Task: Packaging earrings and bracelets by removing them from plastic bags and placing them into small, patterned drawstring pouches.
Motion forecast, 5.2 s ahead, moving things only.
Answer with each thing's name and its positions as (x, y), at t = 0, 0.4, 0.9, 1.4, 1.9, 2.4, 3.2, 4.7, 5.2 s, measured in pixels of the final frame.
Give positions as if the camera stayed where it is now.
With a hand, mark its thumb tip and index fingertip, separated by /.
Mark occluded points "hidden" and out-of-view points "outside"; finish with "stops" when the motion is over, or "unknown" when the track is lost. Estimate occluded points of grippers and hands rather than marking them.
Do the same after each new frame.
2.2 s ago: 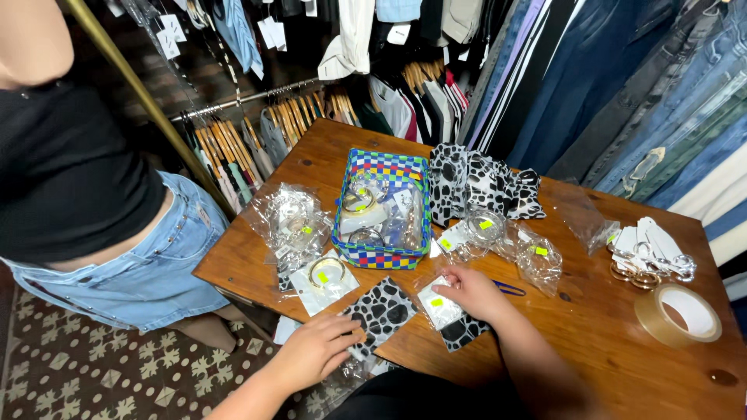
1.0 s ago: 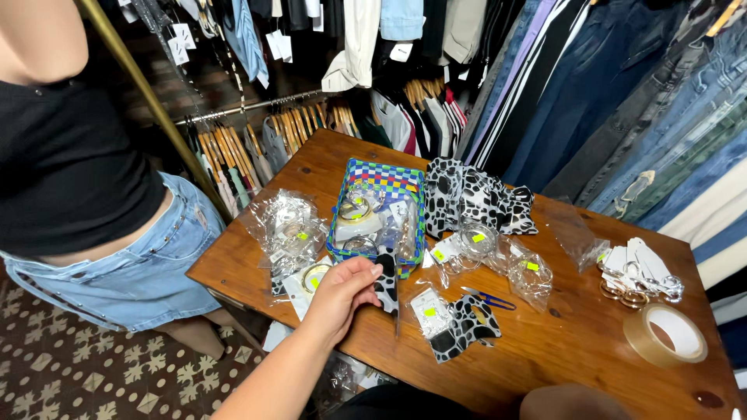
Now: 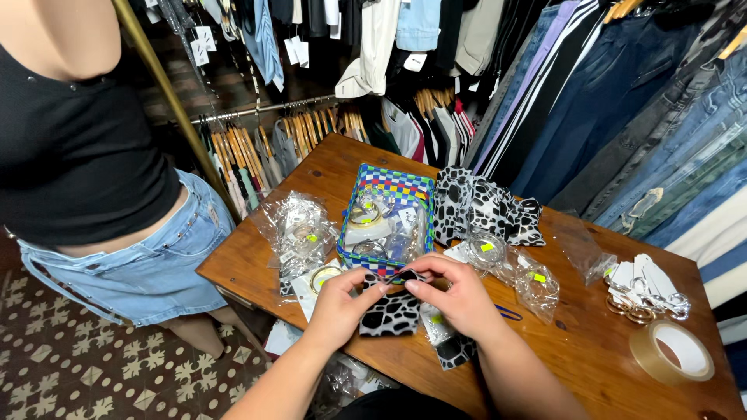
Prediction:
black-and-white spotted pouch: (390, 308) (379, 312) (387, 306) (388, 287) (388, 294) (389, 303) (392, 314) (399, 271) (393, 259)
earring packet with white card and yellow sticker: (437, 323) (437, 323) (437, 323) hidden hidden hidden (427, 297) (428, 307) (425, 300)
left hand: (387, 285)/(388, 287) (384, 285)/(371, 297) (380, 290)/(371, 308) (381, 293)/(379, 295) (378, 299)/(377, 288) (376, 296)/(373, 286) (388, 300)/(375, 299) (402, 315)/(405, 306) (390, 304)/(388, 305)
right hand: (407, 284)/(402, 275) (406, 286)/(406, 285) (396, 293)/(411, 289) (397, 296)/(407, 287) (398, 304)/(412, 299) (401, 311)/(405, 299) (429, 308)/(439, 304) (427, 303)/(427, 297) (432, 302)/(429, 293)

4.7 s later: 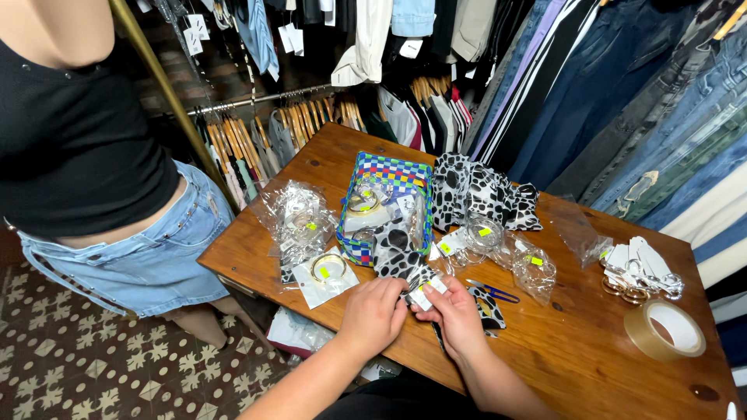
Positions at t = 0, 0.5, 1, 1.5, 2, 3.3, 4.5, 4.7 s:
black-and-white spotted pouch: (398, 257) (392, 245) (380, 256) (370, 255) (387, 261) (364, 274) (410, 305) (406, 308)
left hand: (401, 299)/(405, 291) (390, 289)/(388, 289) (401, 300)/(401, 281) (402, 277)/(396, 284) (410, 295)/(406, 298) (401, 293)/(400, 298) (408, 323)/(396, 332) (401, 313)/(386, 324)
right hand: (426, 288)/(426, 282) (431, 287)/(428, 278) (418, 291)/(421, 283) (414, 296)/(418, 288) (423, 293)/(427, 282) (408, 305)/(415, 310) (413, 313)/(418, 311) (422, 304)/(425, 299)

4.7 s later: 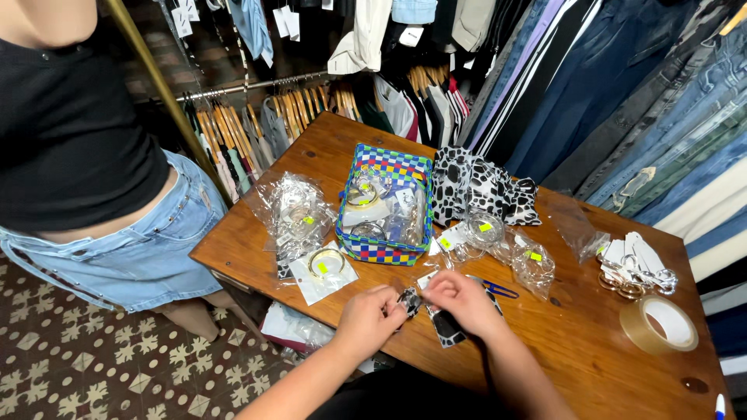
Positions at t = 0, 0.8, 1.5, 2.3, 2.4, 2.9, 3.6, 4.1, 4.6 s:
black-and-white spotted pouch: (407, 302) (395, 313) (377, 313) (373, 316) (373, 316) (380, 319) (384, 305) (379, 302) (374, 305)
earring packet with white card and yellow sticker: (428, 286) (425, 277) (411, 311) (401, 303) (400, 304) (397, 303) (393, 294) (389, 295) hidden
left hand: (402, 307)/(387, 318) (390, 316)/(395, 295) (383, 302)/(381, 300) (382, 301)/(372, 298) (383, 299)/(375, 298) (376, 304)/(361, 310) (387, 287)/(378, 292) (383, 283)/(380, 289) (387, 279)/(385, 286)
right hand: (423, 298)/(425, 293) (437, 291)/(442, 289) (413, 308)/(412, 298) (408, 312)/(399, 280) (401, 314)/(394, 293) (402, 304)/(397, 299) (405, 294)/(401, 290) (400, 304)/(393, 293) (389, 297)/(391, 297)

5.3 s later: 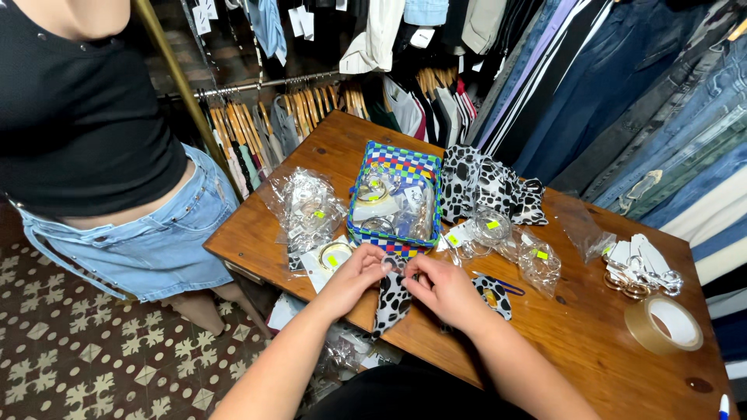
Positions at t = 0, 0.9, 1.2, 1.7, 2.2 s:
black-and-white spotted pouch: (391, 299) (404, 289) (396, 283) (396, 282) (401, 298)
left hand: (388, 266)/(386, 259) (410, 285)/(413, 254) (377, 267)/(383, 249) (389, 254)/(401, 252) (397, 266)/(404, 270)
right hand: (405, 282)/(408, 277) (417, 259)/(417, 251) (425, 271)/(427, 257) (417, 280)/(420, 275) (417, 279)/(426, 281)

